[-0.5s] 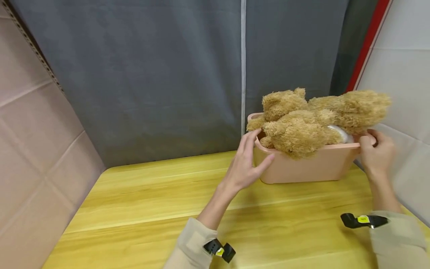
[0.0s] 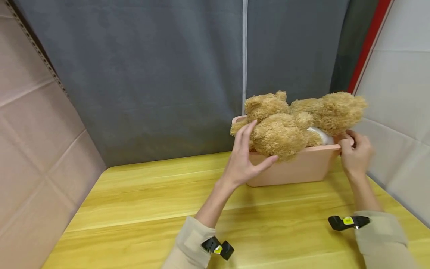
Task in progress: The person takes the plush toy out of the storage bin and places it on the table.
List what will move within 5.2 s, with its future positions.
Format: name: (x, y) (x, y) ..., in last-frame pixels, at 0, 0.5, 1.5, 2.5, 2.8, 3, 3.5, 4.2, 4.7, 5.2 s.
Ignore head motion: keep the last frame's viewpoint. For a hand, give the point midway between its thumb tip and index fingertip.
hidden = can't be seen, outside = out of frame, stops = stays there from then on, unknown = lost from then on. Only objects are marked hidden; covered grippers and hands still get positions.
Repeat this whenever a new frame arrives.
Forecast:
tan teddy bear: (282, 135) (285, 135) (281, 133) (256, 105) (243, 98) (233, 93) (212, 90) (197, 108) (200, 127) (203, 134)
left hand: (266, 140) (281, 137) (271, 133) (234, 107) (218, 101) (207, 97) (186, 94) (174, 101) (182, 110) (188, 114)

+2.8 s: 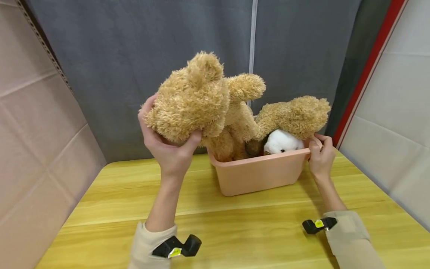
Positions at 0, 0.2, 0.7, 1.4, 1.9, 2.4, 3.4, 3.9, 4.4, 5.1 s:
tan teddy bear: (205, 105) (192, 100) (164, 98) (157, 117) (165, 137) (170, 144) (175, 147) (179, 155) stops
left hand: (178, 109) (163, 105) (134, 103) (126, 110) (142, 119) (151, 123) (159, 123) (163, 132) (163, 128) (165, 129)

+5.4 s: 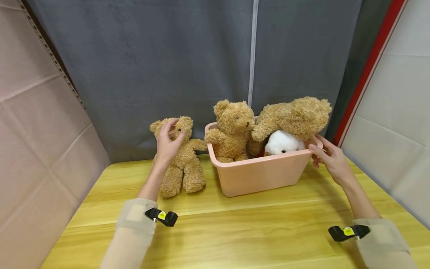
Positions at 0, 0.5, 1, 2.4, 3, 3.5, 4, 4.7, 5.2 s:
tan teddy bear: (232, 134) (232, 134) (234, 134) (238, 130) (215, 110) (197, 95) (158, 90) (135, 120) (127, 145)
left hand: (181, 124) (215, 118) (231, 113) (230, 117) (195, 99) (168, 91) (128, 88) (105, 104) (105, 125)

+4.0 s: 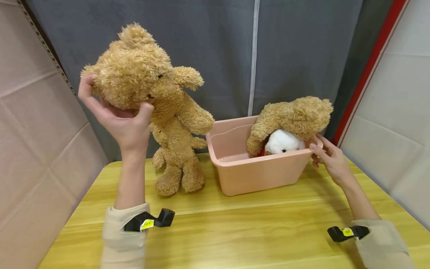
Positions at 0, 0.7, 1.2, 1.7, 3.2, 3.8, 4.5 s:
tan teddy bear: (152, 87) (129, 119) (123, 144) (122, 156) (130, 160) stops
left hand: (119, 86) (97, 102) (99, 124) (103, 133) (113, 145) (118, 136) (168, 129)

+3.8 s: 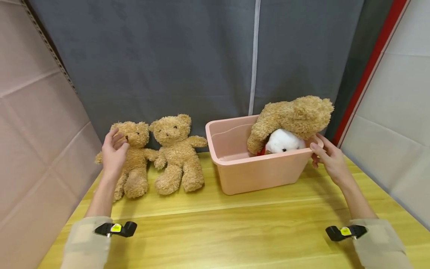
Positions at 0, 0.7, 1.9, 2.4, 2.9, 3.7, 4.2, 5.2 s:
tan teddy bear: (291, 119) (291, 119) (291, 119) (291, 119) (291, 119) (293, 118) (292, 120) (280, 117)
left hand: (118, 135) (168, 128) (246, 126) (264, 122) (300, 111) (291, 128) (312, 124) (283, 114)

